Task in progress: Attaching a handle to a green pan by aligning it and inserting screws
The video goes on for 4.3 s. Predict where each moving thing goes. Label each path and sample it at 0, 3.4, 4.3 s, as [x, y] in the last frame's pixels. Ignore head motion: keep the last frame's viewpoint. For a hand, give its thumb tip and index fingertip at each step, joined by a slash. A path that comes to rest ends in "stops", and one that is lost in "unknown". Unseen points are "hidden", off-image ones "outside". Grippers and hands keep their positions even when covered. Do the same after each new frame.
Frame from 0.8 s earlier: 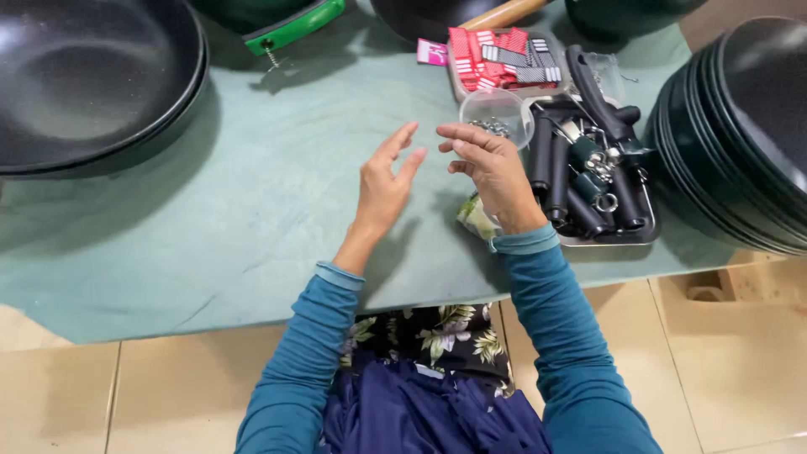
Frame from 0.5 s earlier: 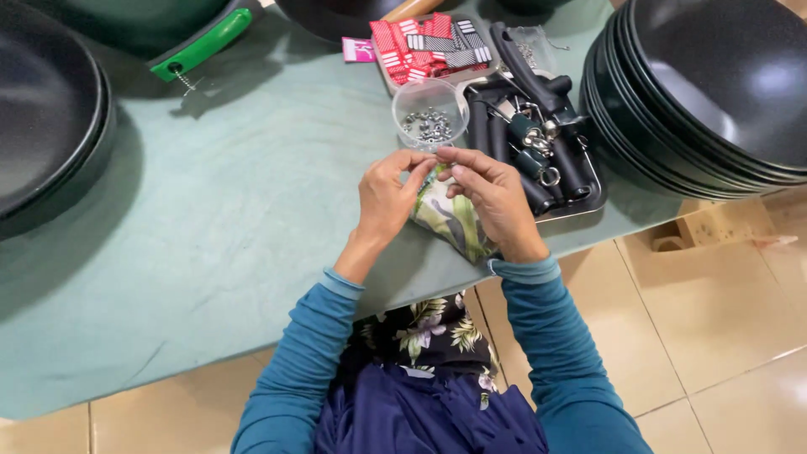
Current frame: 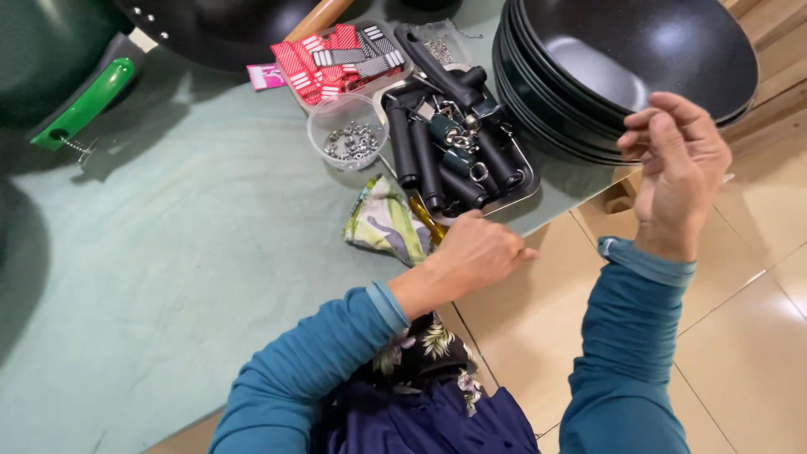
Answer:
dark green pan: [637, 57] [100, 161] [134, 268]
left hand: [538, 255]/[497, 263] [301, 272]/[299, 238] [149, 368]/[158, 352]
right hand: [657, 115]/[655, 100] outside [293, 159]/[287, 152]

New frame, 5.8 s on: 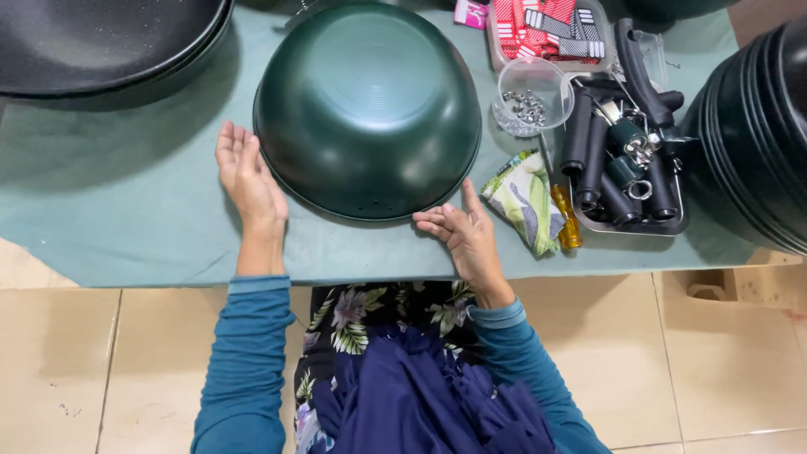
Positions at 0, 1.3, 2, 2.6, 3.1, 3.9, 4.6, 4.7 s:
leaf-patterned cloth: [525, 199] [402, 224] [370, 229] [381, 230] [370, 235] stops
long black handle with metal bracket: [639, 76] [639, 76] [639, 76] [639, 76] [639, 76] [663, 53] [345, 73] [334, 81]
left hand: [254, 140]/[224, 127] [365, 227]/[358, 196] [358, 228]/[342, 191] [377, 248]/[352, 206] [596, 193]/[611, 169] [623, 118]/[625, 102] [302, 75]/[308, 52] [289, 84]/[293, 62]
right hand: [447, 207]/[466, 181] [404, 245]/[405, 235] [372, 236]/[365, 210] [418, 227]/[408, 211] [680, 169]/[679, 148] [703, 106]/[696, 108] [450, 81]/[433, 83] [442, 78]/[421, 86]

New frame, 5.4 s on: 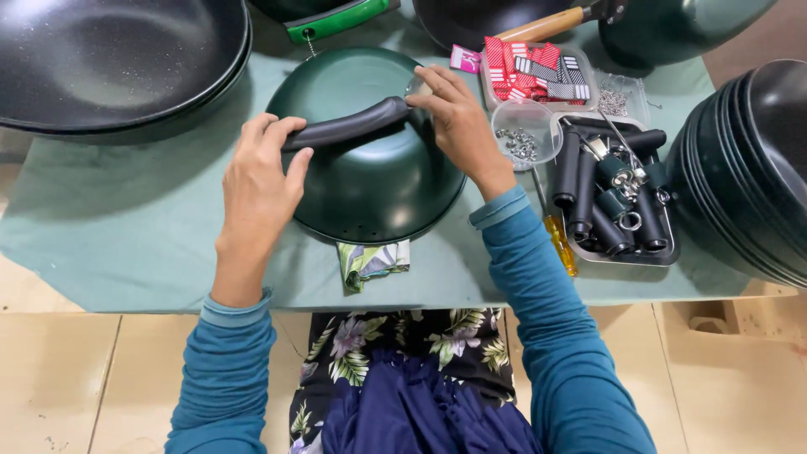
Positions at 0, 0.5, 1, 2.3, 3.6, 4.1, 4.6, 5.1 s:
long black handle with metal bracket: [347, 126] [358, 137] [354, 136] [335, 137] [335, 137] [335, 137] [335, 137] [356, 143]
left hand: [306, 155]/[300, 125] [322, 171]/[315, 142] [320, 164]/[298, 131] [494, 160]/[498, 145] [525, 123]/[533, 105] [522, 121]/[533, 113] [530, 124]/[539, 103] [322, 161]/[317, 145]
right hand: [435, 106]/[408, 101] [502, 109]/[483, 91] [519, 122]/[501, 118] [500, 133]/[503, 138] [535, 115]/[534, 99] [530, 127]/[531, 102] [551, 102]/[549, 94] [433, 180]/[423, 168]

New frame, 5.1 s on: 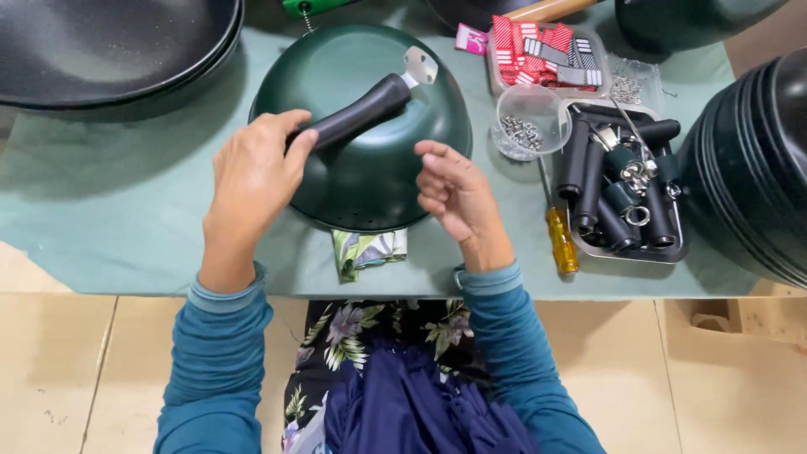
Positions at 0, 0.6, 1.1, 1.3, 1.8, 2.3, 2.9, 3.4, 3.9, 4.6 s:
dark green pan: [361, 130] [361, 130] [361, 130] [367, 123] [378, 118] [373, 122] [372, 119] [372, 111] [374, 109] [375, 115]
leaf-patterned cloth: [368, 250] [368, 250] [368, 250] [368, 250] [368, 250] [368, 250] [368, 250] [427, 236] [472, 226] [494, 223]
long black handle with metal bracket: [352, 117] [406, 161] [443, 227] [449, 251] [425, 294] [405, 297] [402, 292] [405, 286] [408, 286] [403, 295]
left hand: [314, 134]/[309, 118] [377, 247]/[362, 209] [311, 227]/[312, 212] [327, 226]/[328, 211] [379, 209]/[384, 227] [362, 203]/[401, 214] [394, 200]/[393, 210] [391, 193]/[392, 190] [393, 195]/[394, 191] [392, 206]/[393, 204]
right hand: [430, 158]/[421, 145] [393, 189]/[374, 203] [434, 260]/[417, 259] [442, 285]/[419, 277] [417, 330]/[400, 316] [396, 330]/[382, 318] [401, 323]/[382, 305] [407, 238]/[422, 233] [505, 231]/[518, 228] [401, 283]/[376, 306]

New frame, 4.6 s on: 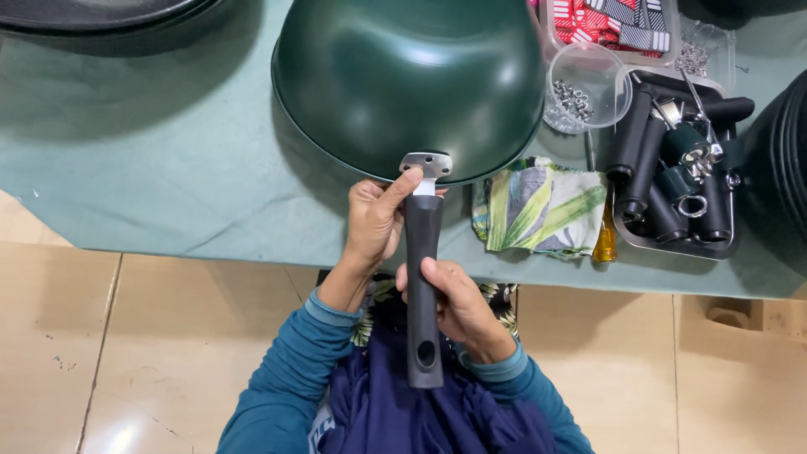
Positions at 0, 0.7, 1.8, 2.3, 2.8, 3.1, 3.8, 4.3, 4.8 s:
dark green pan: [409, 69] [405, 79] [404, 82] [405, 84] [405, 71] [405, 69] [406, 60] [402, 58] [398, 56]
long black handle with metal bracket: [422, 270] [425, 273] [419, 274] [414, 276] [420, 256] [419, 255] [422, 256] [419, 255] [409, 257]
small metal screw: hidden hidden hidden hidden [485, 218] [481, 209] [450, 183] [440, 168] [431, 154]
left hand: [421, 175]/[422, 173] [421, 182]/[418, 176] [422, 182]/[418, 179] [417, 183]/[412, 179] [421, 160]/[416, 157] [420, 160]/[416, 156] [424, 161]/[418, 156] [422, 154]/[415, 148] [411, 150]/[404, 142]
right hand: [425, 259]/[396, 281] [428, 264]/[402, 293] [422, 264]/[397, 292] [452, 240]/[419, 246] [491, 237]/[486, 184] [488, 214]/[484, 180] [459, 184]/[452, 180] [455, 161]/[460, 154] [436, 133]/[436, 116]

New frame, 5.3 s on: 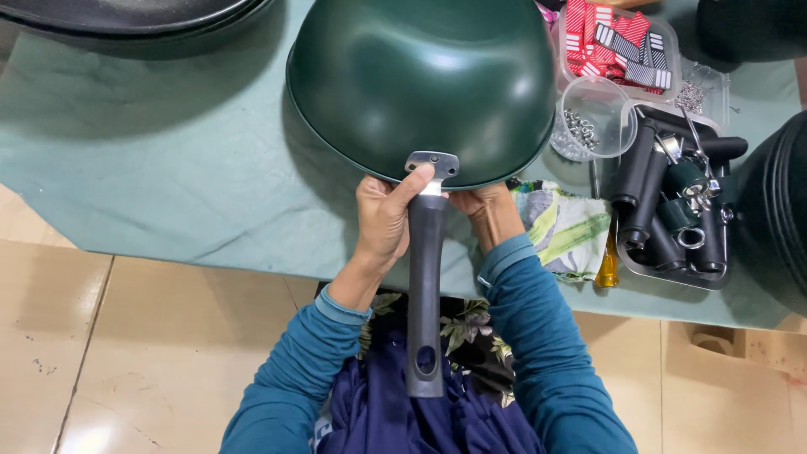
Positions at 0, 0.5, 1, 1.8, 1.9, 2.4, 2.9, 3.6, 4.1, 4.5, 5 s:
small metal nut: hidden hidden hidden [513, 231] [511, 221] [436, 157] hidden hidden [435, 158] stops
left hand: [436, 169]/[425, 153] [433, 171]/[426, 162] [432, 172]/[427, 166] [427, 173]/[424, 169] [427, 172]/[424, 169] [427, 171]/[424, 169] [428, 168]/[428, 165] [430, 169]/[432, 170] [430, 168]/[432, 168] [429, 173]/[429, 169] [421, 173]/[422, 175]
right hand: [439, 145]/[442, 131] [438, 154]/[441, 142] [440, 153]/[443, 143] [514, 237]/[513, 201] [512, 228]/[508, 200] [445, 158]/[442, 149] [439, 156]/[428, 158] [431, 156]/[431, 153] [438, 158]/[437, 154] [466, 156]/[440, 162] [436, 167]/[443, 157]

